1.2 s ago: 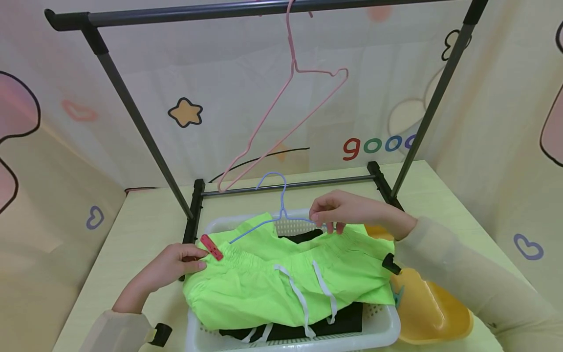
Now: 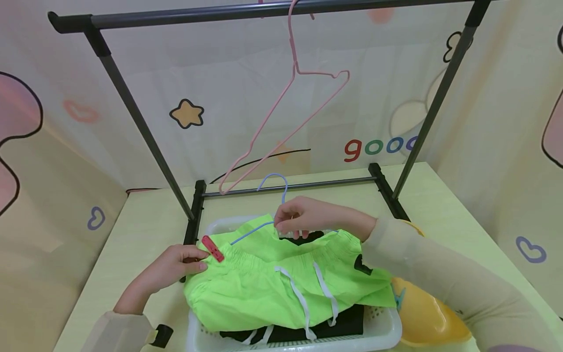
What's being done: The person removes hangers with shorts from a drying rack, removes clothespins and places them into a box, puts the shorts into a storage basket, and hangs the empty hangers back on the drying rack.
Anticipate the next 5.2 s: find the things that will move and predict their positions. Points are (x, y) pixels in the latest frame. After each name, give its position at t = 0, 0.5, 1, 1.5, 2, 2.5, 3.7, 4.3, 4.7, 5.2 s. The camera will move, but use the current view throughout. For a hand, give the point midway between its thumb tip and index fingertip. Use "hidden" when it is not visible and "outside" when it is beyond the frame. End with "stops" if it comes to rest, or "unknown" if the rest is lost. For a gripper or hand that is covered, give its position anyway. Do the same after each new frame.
neon green shorts: (291, 279) (291, 279) (291, 279) (291, 280) (290, 279) (288, 281) (284, 286) stops
right hand: (281, 226) (267, 224) (253, 224) (239, 223) (228, 225) (221, 233) (215, 239) (215, 237) (216, 235) (218, 232)

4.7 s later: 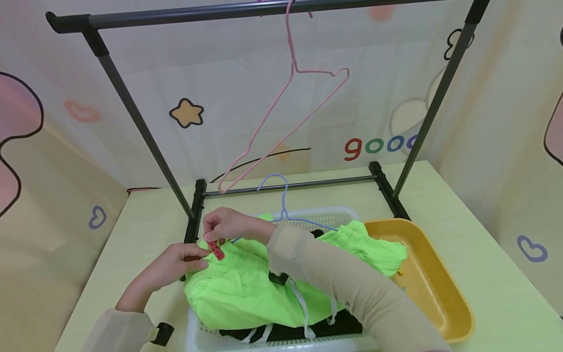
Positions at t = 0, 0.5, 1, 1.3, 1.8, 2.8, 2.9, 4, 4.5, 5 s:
red clothespin: (216, 248) (216, 246) (214, 242) (215, 238) (222, 230) (241, 223) (243, 223) (275, 221) (291, 217) (306, 213)
neon green shorts: (283, 287) (283, 288) (283, 288) (285, 287) (288, 283) (291, 279) (291, 279) hidden (291, 280) (291, 279)
right hand: (216, 234) (217, 231) (218, 227) (219, 221) (226, 215) (241, 209) (242, 209) (273, 207) (289, 203) (303, 200)

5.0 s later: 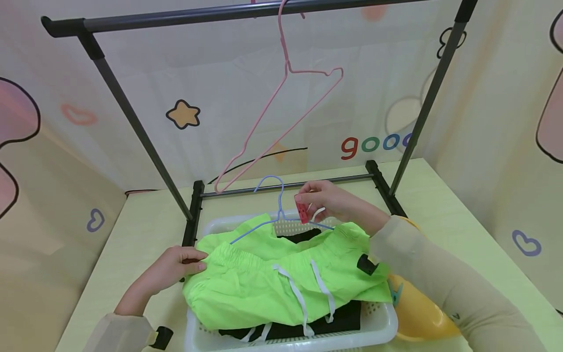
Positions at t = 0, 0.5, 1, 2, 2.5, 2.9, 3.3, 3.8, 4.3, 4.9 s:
red clothespin: (303, 211) (319, 208) (334, 203) (366, 209) (378, 215) (384, 220) (388, 227) (390, 233) hidden hidden
right hand: (299, 198) (313, 194) (328, 190) (358, 197) (370, 203) (376, 208) (379, 214) (380, 221) (382, 229) (384, 234)

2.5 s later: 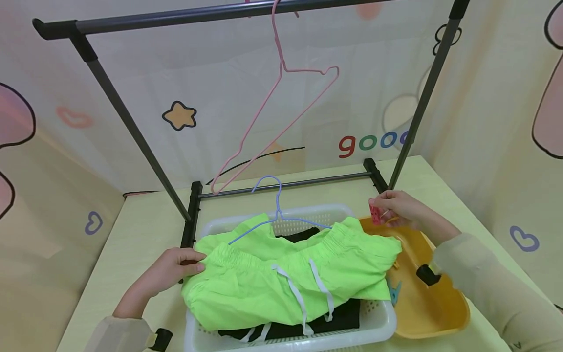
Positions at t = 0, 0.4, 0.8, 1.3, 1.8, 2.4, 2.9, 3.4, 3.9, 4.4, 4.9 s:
red clothespin: (376, 213) (382, 218) (386, 225) (389, 232) hidden hidden hidden (397, 265) (397, 269) stops
right hand: (368, 201) (374, 206) (377, 212) (378, 220) (380, 227) (382, 232) (386, 237) (387, 242) (389, 251) (389, 255) (388, 256)

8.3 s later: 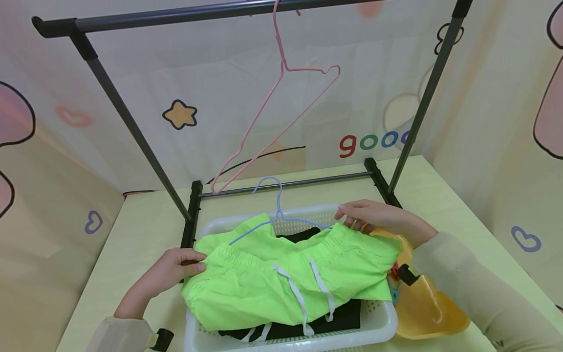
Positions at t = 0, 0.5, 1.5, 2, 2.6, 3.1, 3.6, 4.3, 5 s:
neon green shorts: (289, 278) (289, 278) (293, 279) (296, 279) (297, 279) (299, 277) (299, 274) (297, 273) (292, 266)
blue wire hanger: (280, 220) (280, 219) (284, 219) (287, 217) (287, 217) (289, 219) (287, 217) (278, 218) (265, 219)
left hand: (216, 257) (216, 257) (226, 249) (235, 241) (247, 233) (259, 228) (264, 221) (259, 222) (238, 218)
right hand: (337, 211) (338, 227) (343, 229) (347, 229) (349, 230) (351, 232) (350, 231) (342, 230) (365, 228)

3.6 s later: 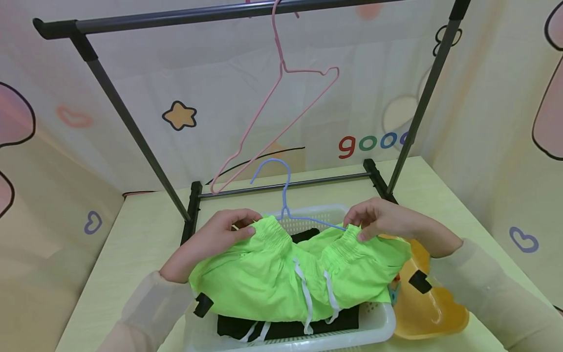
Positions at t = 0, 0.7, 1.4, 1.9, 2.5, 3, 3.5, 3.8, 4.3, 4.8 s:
neon green shorts: (298, 275) (296, 273) (290, 266) (289, 265) (287, 267) (289, 271) (289, 276) stops
blue wire hanger: (286, 217) (277, 219) (264, 220) (260, 218) (257, 218) (265, 226) (270, 233) stops
left hand: (263, 221) (258, 222) (237, 218) (231, 217) (228, 218) (234, 223) (240, 228) (241, 229) stops
right hand: (349, 231) (341, 230) (364, 229) (369, 230) (357, 235) (345, 242) (340, 245) (339, 233) (338, 222) (329, 222)

